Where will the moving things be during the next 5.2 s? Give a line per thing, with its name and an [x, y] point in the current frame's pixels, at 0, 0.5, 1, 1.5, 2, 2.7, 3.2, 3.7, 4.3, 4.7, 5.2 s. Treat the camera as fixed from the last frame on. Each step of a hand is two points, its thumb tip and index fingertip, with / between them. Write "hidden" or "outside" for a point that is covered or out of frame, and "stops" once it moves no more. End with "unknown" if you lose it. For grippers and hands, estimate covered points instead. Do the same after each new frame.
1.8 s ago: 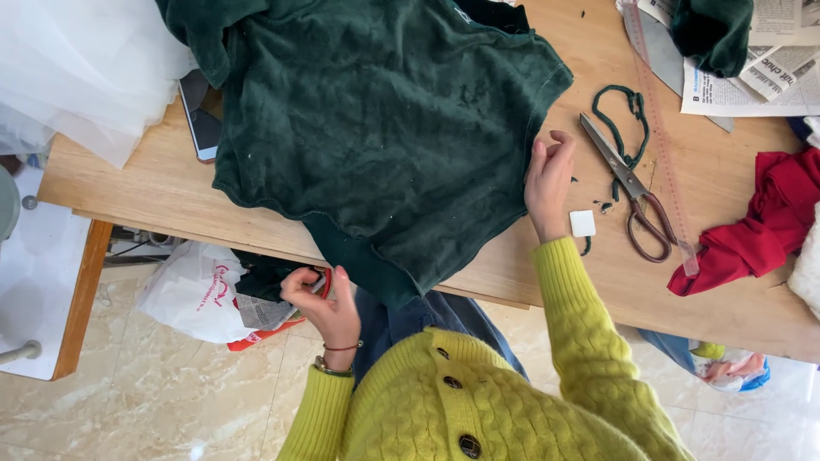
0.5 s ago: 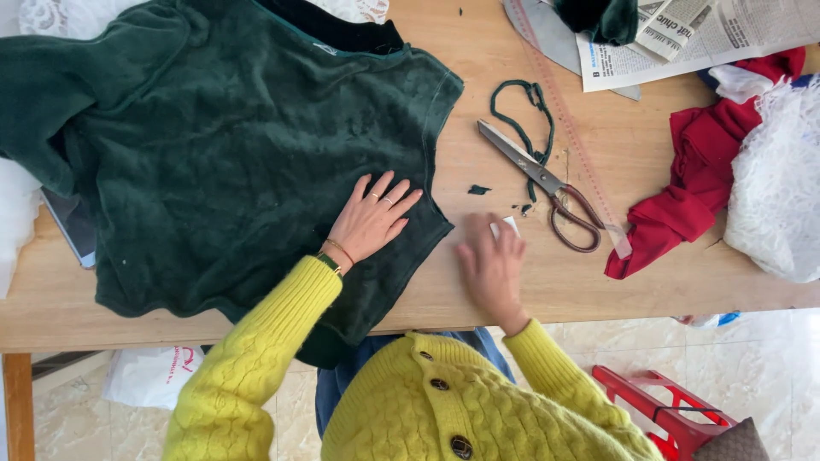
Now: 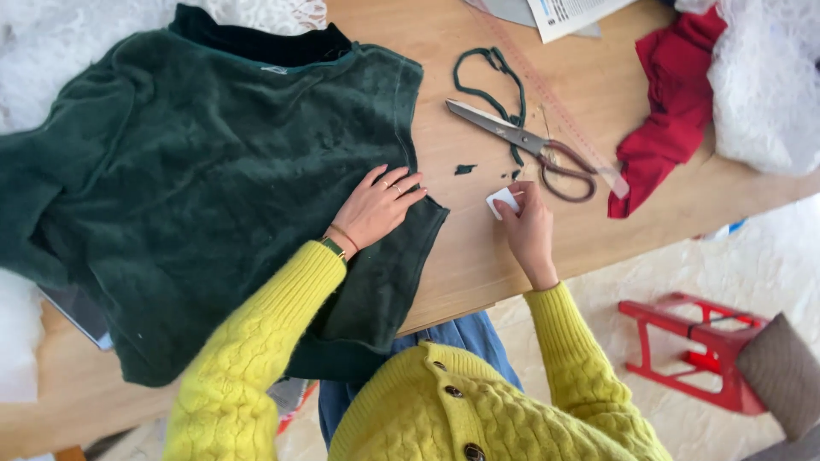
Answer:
dark green velvet top: [243, 199] [234, 186] [228, 183] [225, 183] [222, 177] stops
white square tailor's chalk: [502, 202] [439, 247] [445, 238] [442, 214] [456, 242] [440, 243] [426, 253] [442, 207] [443, 205] [422, 257] [423, 260]
left hand: [411, 202]/[425, 191] [420, 207]/[416, 191] [427, 196]/[423, 188] [426, 194]/[422, 193] [426, 195]/[420, 192] [411, 235]/[426, 213] [412, 234]/[426, 212] [412, 235]/[424, 211] [412, 234]/[425, 204] [413, 234]/[427, 204] [409, 255]/[425, 203]
right hand: [493, 205]/[510, 191] [443, 247]/[445, 249] [446, 238]/[451, 237] [439, 217]/[448, 212] [452, 243]/[457, 252] [435, 245]/[442, 249] [421, 251]/[427, 255] [440, 205]/[446, 211] [443, 202]/[446, 206] [417, 255]/[425, 259] [421, 260]/[425, 247]

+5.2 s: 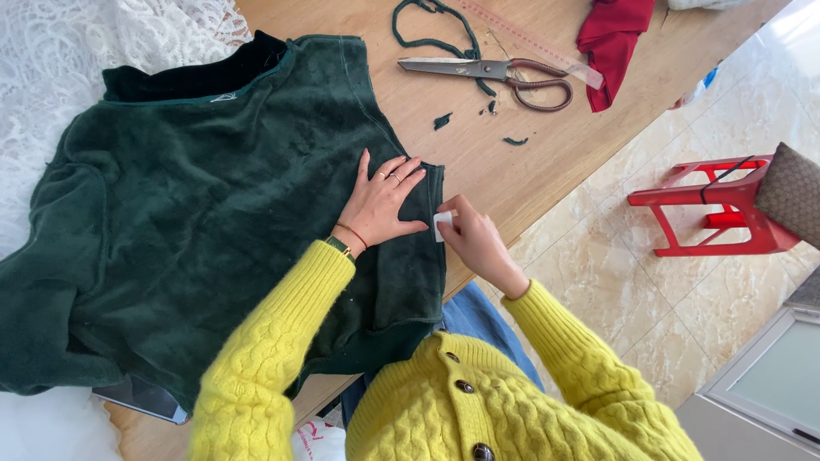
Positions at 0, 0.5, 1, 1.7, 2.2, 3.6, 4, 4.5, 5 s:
dark green velvet top: [231, 220] [231, 220] [231, 220] [231, 220] [263, 226] [225, 253] [256, 259] [255, 251] [293, 269]
white square tailor's chalk: [443, 225] [454, 241] [437, 175] [482, 133] stops
left hand: [429, 226]/[423, 172] [428, 226]/[424, 172] [428, 227]/[423, 172] [433, 248]/[421, 179] [434, 237]/[427, 216] [235, 300]/[241, 293] [396, 306]/[385, 294] [46, 356]/outside [409, 364]/[389, 319]
right hand: [443, 225]/[441, 212] [450, 252]/[448, 237] [430, 178]/[435, 164] [481, 110]/[487, 92] [371, 68]/[370, 77] [278, 28]/[291, 33] [321, 41]/[329, 68] [228, 135]/[210, 83] [299, 100]/[281, 80]

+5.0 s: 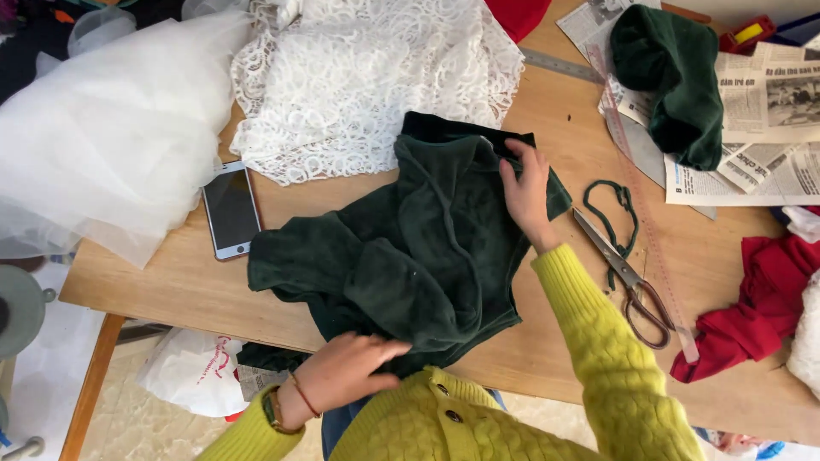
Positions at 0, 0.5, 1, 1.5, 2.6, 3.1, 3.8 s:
dark green velvet top: [416, 243] [422, 249] [442, 258] [430, 256] [453, 257] [441, 265] [439, 257]
large scissors with brown handles: [625, 271] [625, 271] [625, 271] [625, 271] [625, 271] [639, 276] [672, 300]
left hand: [403, 382]/[419, 339] [454, 311]/[451, 300] [449, 274]/[430, 265] [431, 285]/[427, 287] [462, 222]/[460, 211] [431, 245]/[410, 234] [513, 254]/[512, 250]
right hand: [503, 164]/[506, 145] [429, 215]/[438, 176] [532, 229]/[508, 219] [507, 243]/[529, 215] [623, 296]/[645, 278] [636, 317]/[653, 285] [628, 334]/[647, 320]

